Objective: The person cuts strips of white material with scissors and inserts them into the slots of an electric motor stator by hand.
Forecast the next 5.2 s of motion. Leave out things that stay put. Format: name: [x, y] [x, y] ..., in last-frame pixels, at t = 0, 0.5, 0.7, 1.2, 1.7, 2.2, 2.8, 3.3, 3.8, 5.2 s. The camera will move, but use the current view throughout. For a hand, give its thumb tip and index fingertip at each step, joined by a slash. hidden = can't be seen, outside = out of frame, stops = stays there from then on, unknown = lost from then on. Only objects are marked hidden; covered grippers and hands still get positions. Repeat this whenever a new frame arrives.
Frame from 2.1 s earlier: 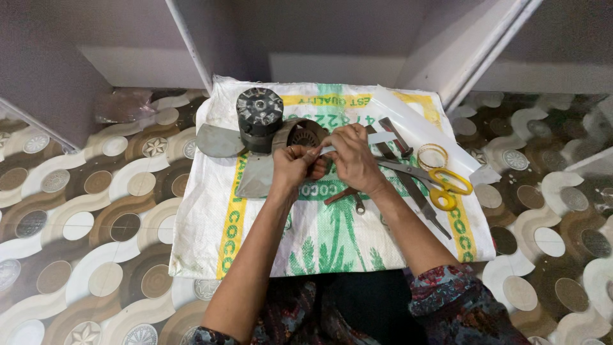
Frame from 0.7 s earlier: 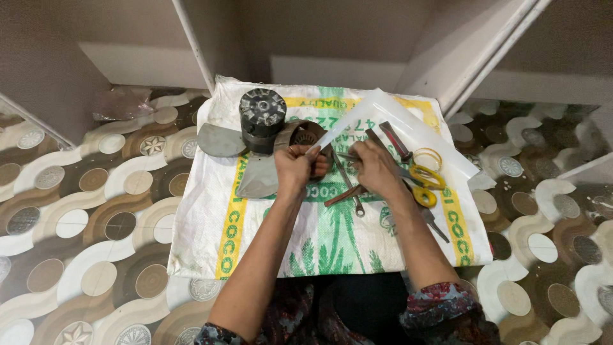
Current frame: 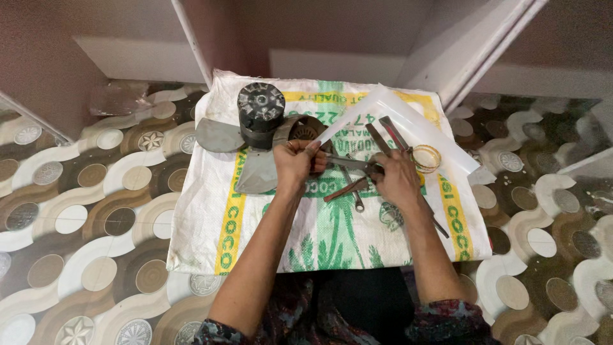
yellow-handled scissors: [372, 168] [353, 154] [328, 144] [344, 171] [344, 168] [375, 195] [353, 183] stops
narrow white strip: [347, 117] [347, 100] [346, 98] [346, 105] [347, 110] [343, 107] [352, 125] [357, 122] [359, 124] [365, 130]
left hand: [316, 141]/[318, 145] [311, 136]/[316, 137] [312, 135]/[316, 138] [313, 136]/[315, 139] [312, 138]/[314, 141] [312, 137]/[314, 140] [318, 145]/[323, 147] [319, 142]/[321, 146] [321, 143]/[322, 147] [327, 148]/[329, 153]
right hand: [377, 175]/[373, 159] [350, 165]/[354, 154] [330, 158]/[335, 144] [357, 191]/[347, 172] [344, 191]/[356, 167] [393, 219]/[380, 202] [368, 207]/[356, 191] [367, 203]/[355, 187] [365, 209]/[356, 188] [366, 209]/[355, 190]

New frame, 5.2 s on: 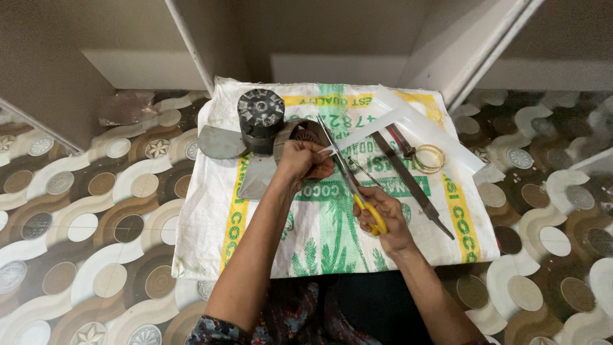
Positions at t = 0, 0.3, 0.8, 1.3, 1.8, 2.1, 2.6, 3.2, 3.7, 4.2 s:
narrow white strip: [365, 131] [365, 131] [365, 131] [365, 132] [366, 136] [368, 137] [362, 140] [372, 137] [374, 141] [364, 136]

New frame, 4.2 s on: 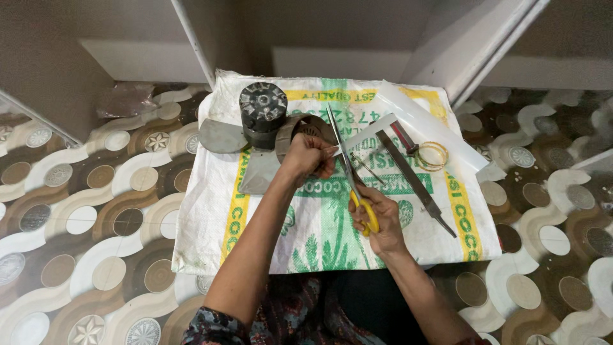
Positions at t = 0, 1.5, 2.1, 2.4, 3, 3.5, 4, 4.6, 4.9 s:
yellow-handled scissors: [351, 182] [381, 173] stops
brown ring-shaped motor stator: [304, 133] [313, 144] [331, 151] stops
left hand: [334, 146]/[333, 156] [302, 125]/[299, 113] [352, 139]/[344, 124] [347, 138]/[337, 123] [342, 139]/[336, 124] stops
right hand: [361, 210]/[354, 189] [330, 159]/[331, 156] [340, 168]/[335, 163] [335, 167]/[334, 162] [334, 171]/[333, 164] [324, 170]/[329, 164] [332, 174]/[336, 169] stops

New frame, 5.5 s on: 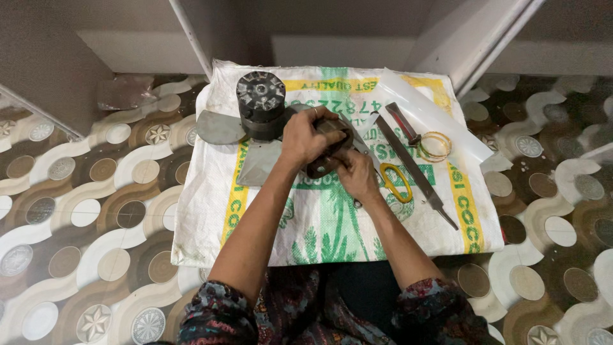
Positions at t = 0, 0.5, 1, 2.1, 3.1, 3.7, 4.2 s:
brown ring-shaped motor stator: [328, 148] [330, 147] [329, 145] [329, 146] [318, 137] [313, 136] [303, 129]
left hand: [339, 136]/[333, 119] [345, 128]/[337, 116] [347, 132]/[339, 118] [345, 130]/[337, 118] [324, 115]/[315, 103] [307, 114]/[304, 105] [350, 146]/[343, 143]
right hand: [332, 163]/[334, 159] [337, 162]/[337, 154] [334, 159]/[334, 154] [337, 164]/[341, 159] [351, 149]/[350, 157] [352, 148]/[352, 156] [356, 146]/[356, 150]

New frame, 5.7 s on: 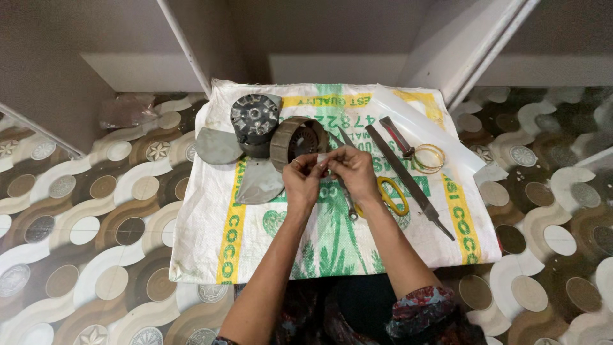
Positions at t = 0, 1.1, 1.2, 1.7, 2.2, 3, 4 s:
yellow-handled scissors: [379, 182] [379, 182] [379, 182] [379, 182] [379, 182] [379, 182] [365, 174]
left hand: [324, 160]/[322, 158] [319, 159]/[319, 158] [320, 161]/[321, 160] [319, 166]/[322, 163] [315, 159]/[323, 164] [323, 167]/[329, 170] [318, 163]/[324, 170]
right hand: [329, 163]/[327, 160] [331, 159]/[328, 157] [332, 159]/[329, 157] [332, 159]/[329, 159] [329, 155]/[327, 160] [329, 159]/[330, 166] [368, 181]/[378, 167]

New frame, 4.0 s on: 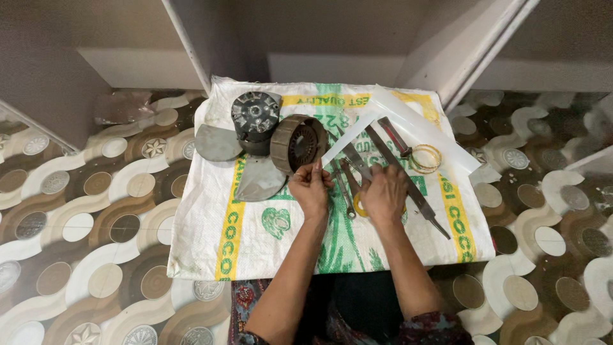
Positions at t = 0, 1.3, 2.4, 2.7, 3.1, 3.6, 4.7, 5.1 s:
yellow-handled scissors: [365, 172] [349, 185] [353, 189] [347, 181] [348, 181] [350, 184] [352, 189] [352, 189]
narrow white strip: [348, 138] [342, 122] [340, 124] [346, 127] [348, 127] [353, 130] [361, 132] [359, 134]
left hand: [319, 161]/[324, 168] [311, 146]/[316, 153] [313, 144]/[317, 152] [316, 146]/[321, 151] [316, 146]/[320, 150] [319, 146]/[322, 152] [327, 142]/[330, 151] [326, 144]/[329, 152]
right hand: [367, 180]/[377, 166] [354, 189]/[353, 182] [370, 209]/[363, 199] [367, 197]/[356, 188] [369, 196]/[356, 188] [373, 201]/[359, 191] [366, 209]/[359, 196] [363, 210]/[357, 196]

